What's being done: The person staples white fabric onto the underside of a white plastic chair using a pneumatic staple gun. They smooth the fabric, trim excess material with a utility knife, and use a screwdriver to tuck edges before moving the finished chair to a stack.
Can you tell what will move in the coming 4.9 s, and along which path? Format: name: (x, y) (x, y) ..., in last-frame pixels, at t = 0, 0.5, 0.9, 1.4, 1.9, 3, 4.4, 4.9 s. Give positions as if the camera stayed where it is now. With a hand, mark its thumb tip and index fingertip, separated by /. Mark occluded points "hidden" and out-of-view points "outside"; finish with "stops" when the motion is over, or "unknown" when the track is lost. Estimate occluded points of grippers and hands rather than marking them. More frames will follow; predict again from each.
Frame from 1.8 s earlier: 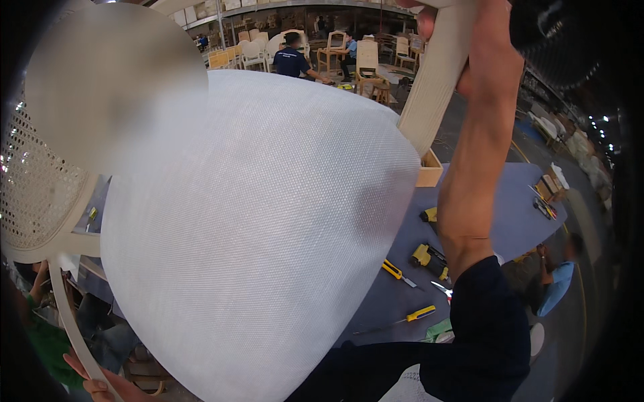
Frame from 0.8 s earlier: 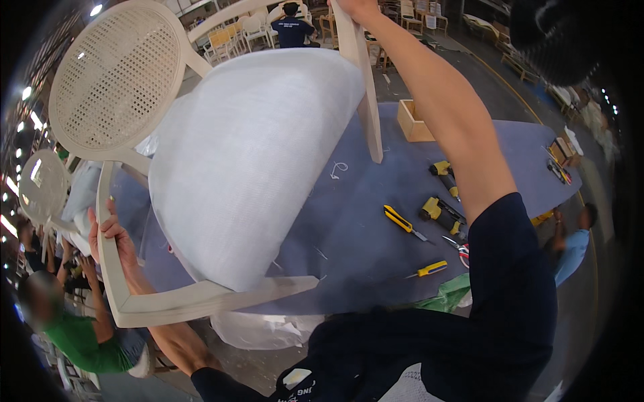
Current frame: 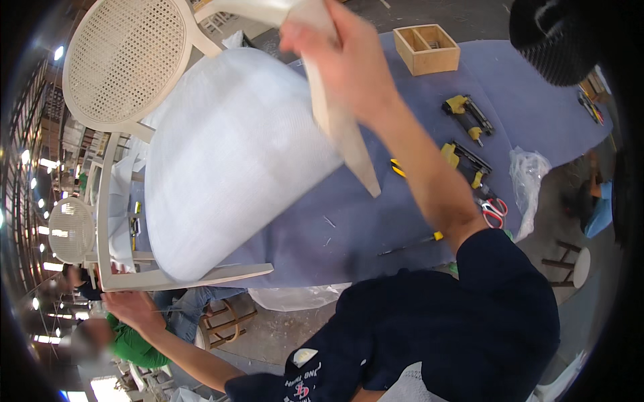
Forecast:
white cane-back armchair with fabric seat: (231, 151) (207, 232) (245, 233) (225, 192) (209, 206) (222, 359) outside outside
left hand: (98, 285)/(104, 267) (93, 294)/(102, 292) (98, 300)/(105, 303) (103, 297)/(108, 292) (100, 268)/(110, 243) (134, 386)/(135, 343) outside outside
right hand: (282, 22)/(278, 2) (385, 300)/(379, 269) (371, 246)/(348, 200) (369, 206)/(351, 174) outside unknown

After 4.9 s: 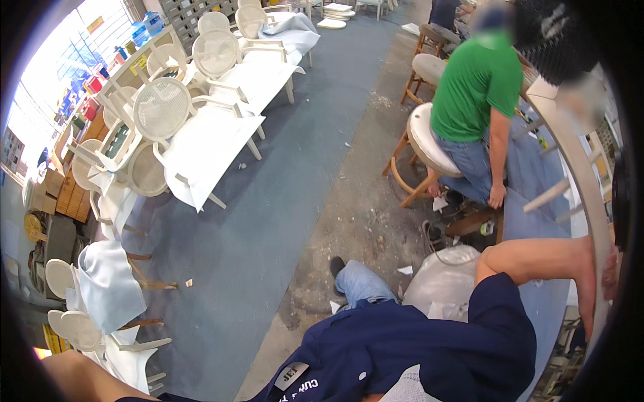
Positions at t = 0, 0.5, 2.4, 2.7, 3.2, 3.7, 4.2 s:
white cane-back armchair with fabric seat: (599, 131) outside outside outside outside outside outside
left hand: (192, 103)/(205, 89) (215, 21)/(219, 23) outside outside outside outside outside

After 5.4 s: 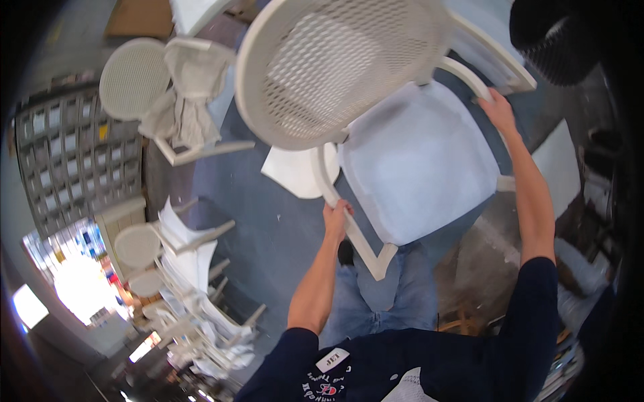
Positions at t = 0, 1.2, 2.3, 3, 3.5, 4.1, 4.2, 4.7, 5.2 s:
white cane-back armchair with fabric seat: (413, 156) (394, 164) (425, 118) (439, 117) (415, 120) (440, 136) (441, 136) (424, 122) (415, 129)
left hand: (345, 201)/(342, 199) (306, 93)/(302, 60) (254, 74)/(241, 53) (441, 109)/(450, 85) (488, 131)/(491, 102) (495, 111)/(494, 88) (493, 110)/(493, 87) (489, 115)/(490, 96) (492, 112)/(493, 100)
right hand: (480, 100)/(484, 88) (415, 262)/(403, 250) (426, 226)/(421, 232) (419, 231)/(420, 228) (411, 238)/(415, 232) (414, 232)/(421, 226) (414, 231)/(421, 226) (412, 236)/(417, 230) (412, 240)/(415, 234)

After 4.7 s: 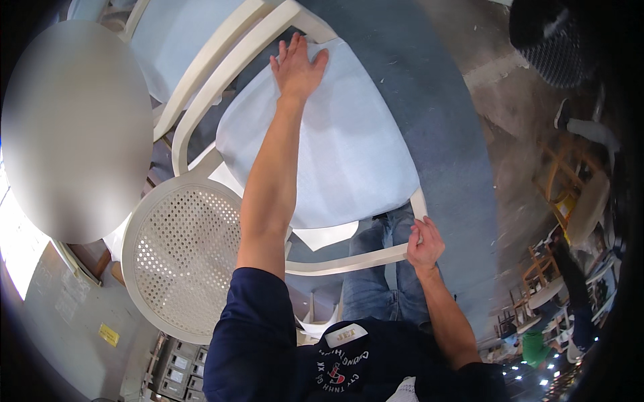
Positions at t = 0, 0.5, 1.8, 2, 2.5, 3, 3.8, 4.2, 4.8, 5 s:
white cane-back armchair with fabric seat: (312, 146) (323, 147) (313, 143) (307, 140) (313, 130) (305, 172) (316, 197) (313, 204) (307, 191) (305, 152)
left hand: (325, 52)/(301, 36) (321, 46)/(307, 32) (340, 60)/(311, 39) (355, 115)/(322, 93) (235, 330)/(210, 329) (191, 314)/(184, 303) (181, 304)/(174, 292) (188, 301)/(181, 289) (189, 284)/(180, 273) (264, 254)/(253, 241)
right hand: (418, 231)/(416, 221) (423, 232)/(420, 224) (420, 230)/(418, 222) (420, 228)/(418, 221) (444, 204)/(448, 194) (440, 193)/(438, 184) (446, 221)/(441, 207) (436, 293)/(435, 288) (428, 297)/(430, 283) (435, 299)/(437, 289)

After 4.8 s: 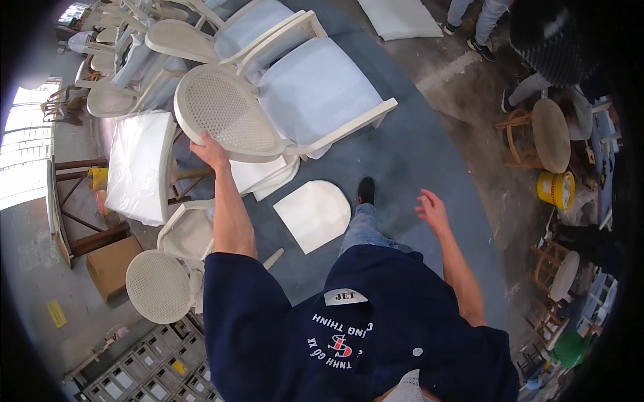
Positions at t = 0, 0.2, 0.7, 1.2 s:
left hand: (204, 132)/(198, 136) (268, 155)/(259, 156) (348, 230)/(344, 224) (400, 269)/(395, 263)
right hand: (424, 198)/(422, 191) (438, 230)/(437, 224) (411, 308)/(408, 306) (419, 325)/(417, 320)

